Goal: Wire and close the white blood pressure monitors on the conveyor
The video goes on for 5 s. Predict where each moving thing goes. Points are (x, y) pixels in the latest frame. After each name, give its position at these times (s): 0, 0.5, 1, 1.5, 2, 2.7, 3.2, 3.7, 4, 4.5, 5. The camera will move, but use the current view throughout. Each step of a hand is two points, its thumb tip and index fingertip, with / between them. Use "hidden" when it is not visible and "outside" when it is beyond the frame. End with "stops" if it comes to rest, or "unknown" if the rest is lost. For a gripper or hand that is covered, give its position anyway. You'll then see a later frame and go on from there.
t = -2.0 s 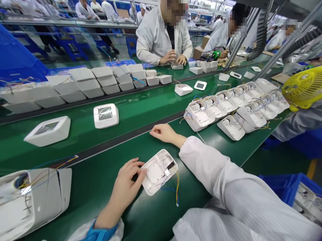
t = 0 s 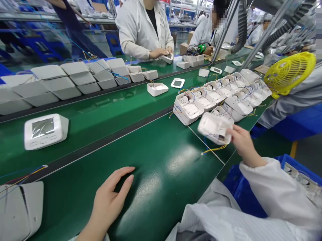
white monitor base shell with wires: (215, 128) (224, 115) (221, 118) stops
white monitor base shell with wires: (157, 88) (157, 88) (157, 88) (157, 88) (131, 95) (126, 172) (144, 188) stops
white monitor front panel with screen: (178, 83) (178, 83) (178, 83) (178, 83) (178, 83) (178, 83) (152, 92) (138, 98) (127, 104) (124, 109) (127, 116)
left hand: (133, 176)/(133, 170) (138, 180)/(138, 175) (138, 179)/(139, 174) (136, 178)/(139, 176) (131, 176)/(136, 179) (100, 171)/(98, 161) (132, 178)/(135, 168) (124, 173)/(127, 165) (106, 184)/(115, 175) unknown
right hand: (226, 130)/(222, 126) (238, 116)/(238, 116) (244, 125)/(240, 131) (142, 146)/(146, 148) (127, 106)/(131, 92) (127, 145)/(137, 146) (146, 99)/(151, 96) unknown

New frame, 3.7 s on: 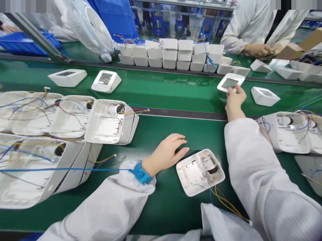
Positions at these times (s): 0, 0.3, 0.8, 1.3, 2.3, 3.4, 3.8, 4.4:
white monitor front panel with screen: (219, 91) (209, 90) (202, 91) (203, 96) (187, 132) (194, 147) (192, 149) (194, 154)
left hand: (187, 149)/(188, 144) (174, 148)/(177, 145) (60, 236)/(36, 221) (147, 183)/(149, 170) (176, 137)/(187, 138) (193, 174)/(200, 156) (195, 176)/(202, 156) (197, 181)/(202, 162)

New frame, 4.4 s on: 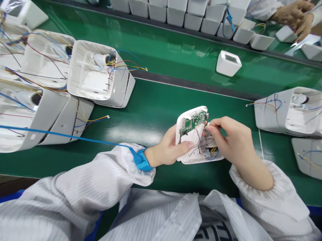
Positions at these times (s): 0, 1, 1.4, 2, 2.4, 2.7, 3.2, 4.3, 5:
white monitor front panel with screen: (191, 131) (197, 135) (196, 135) (204, 123) (193, 125) (194, 124) (191, 122) (190, 122) (194, 123)
left hand: (196, 145)/(203, 129) (198, 150)/(200, 143) (198, 149)/(200, 142) (206, 151)/(202, 112) (199, 155)/(202, 113) (198, 153)/(201, 110) (195, 146)/(200, 117) (192, 148)/(199, 120) (193, 147)/(202, 122)
right hand: (207, 127)/(209, 131) (202, 134)/(210, 113) (203, 132)/(207, 115) (199, 136)/(194, 137) (201, 135)/(203, 136) (202, 134)/(199, 137) (197, 132)/(202, 135) (196, 131)/(197, 132) (200, 131)/(196, 135)

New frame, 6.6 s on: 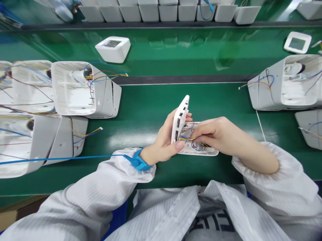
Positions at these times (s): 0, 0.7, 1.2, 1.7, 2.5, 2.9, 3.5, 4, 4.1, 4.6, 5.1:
white monitor base shell with wires: (198, 142) (198, 142) (198, 142) (201, 142) (194, 123) (189, 121) (186, 116) (184, 117) (182, 109) (177, 122) (177, 120)
white monitor front panel with screen: (180, 120) (184, 123) (196, 130) (204, 138) (194, 137) (189, 138) (188, 131) (186, 120) (182, 107) (180, 131) (180, 129)
left hand: (183, 148)/(188, 116) (190, 151)/(189, 112) (197, 153)/(197, 116) (197, 160)/(205, 127) (193, 139)/(191, 114) (186, 129)/(189, 120) (183, 124)/(186, 114) (173, 113)/(176, 105) (165, 108)/(169, 99) (191, 137)/(175, 102) (191, 133)/(174, 109)
right hand: (194, 139)/(189, 145) (194, 129)/(194, 133) (197, 127)/(196, 132) (205, 110)/(199, 110) (194, 114)/(191, 107) (196, 113)/(192, 103) (198, 111)/(193, 105) (196, 110)/(191, 100) (191, 118)/(187, 106) (187, 130)/(183, 114) (186, 125)/(182, 113)

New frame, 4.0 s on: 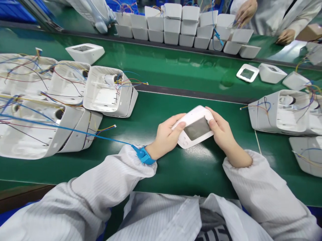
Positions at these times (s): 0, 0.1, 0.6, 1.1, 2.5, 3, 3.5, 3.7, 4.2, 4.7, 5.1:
white monitor base shell with wires: (195, 126) (195, 119) (192, 129) (192, 127) (137, 49) stops
white monitor front panel with screen: (196, 129) (194, 117) (193, 137) (193, 136) (137, 46) stops
white monitor front panel with screen: (248, 73) (248, 73) (248, 73) (248, 73) (248, 73) (198, 60) (151, 93) (158, 93) (167, 95) (161, 90) (149, 83)
white monitor base shell with wires: (296, 81) (296, 81) (296, 81) (296, 81) (296, 81) (296, 81) (296, 81) (296, 81) (249, 72) (247, 55) (199, 125)
left hand: (185, 122)/(186, 115) (179, 116)/(181, 110) (198, 145)/(188, 112) (198, 141)/(186, 118) (195, 123)/(196, 114) (194, 121)/(195, 120) (172, 99)/(179, 97) (177, 103)/(183, 101) (185, 111)/(187, 103) (185, 108)/(185, 100) (172, 102)/(171, 90)
right hand: (205, 122)/(200, 113) (199, 128)/(196, 118) (195, 138)/(193, 124) (195, 134)/(192, 122) (190, 76)/(191, 76) (215, 75)/(220, 67) (177, 113)/(174, 105) (190, 99)/(188, 102) (237, 79)/(253, 70) (235, 78)/(238, 74) (214, 120)/(215, 127)

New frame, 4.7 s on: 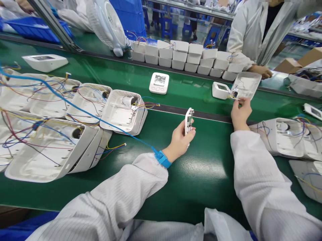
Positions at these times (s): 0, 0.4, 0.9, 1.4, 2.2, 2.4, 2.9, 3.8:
white monitor front panel with screen: (189, 125) (177, 117) (198, 134) (199, 138) (206, 143) stops
white monitor base shell with wires: (246, 86) (209, 147) (214, 159) stops
left hand: (195, 130)/(193, 121) (184, 124)/(182, 112) (200, 143)/(202, 129) (205, 148)/(205, 133) (208, 159)/(211, 141) (209, 159)/(212, 145) (210, 158)/(214, 145) (210, 156)/(211, 149)
right hand: (235, 102)/(237, 99) (221, 141)/(221, 147) (240, 167)/(230, 159) (225, 140)/(221, 143) (212, 145)/(212, 147) stops

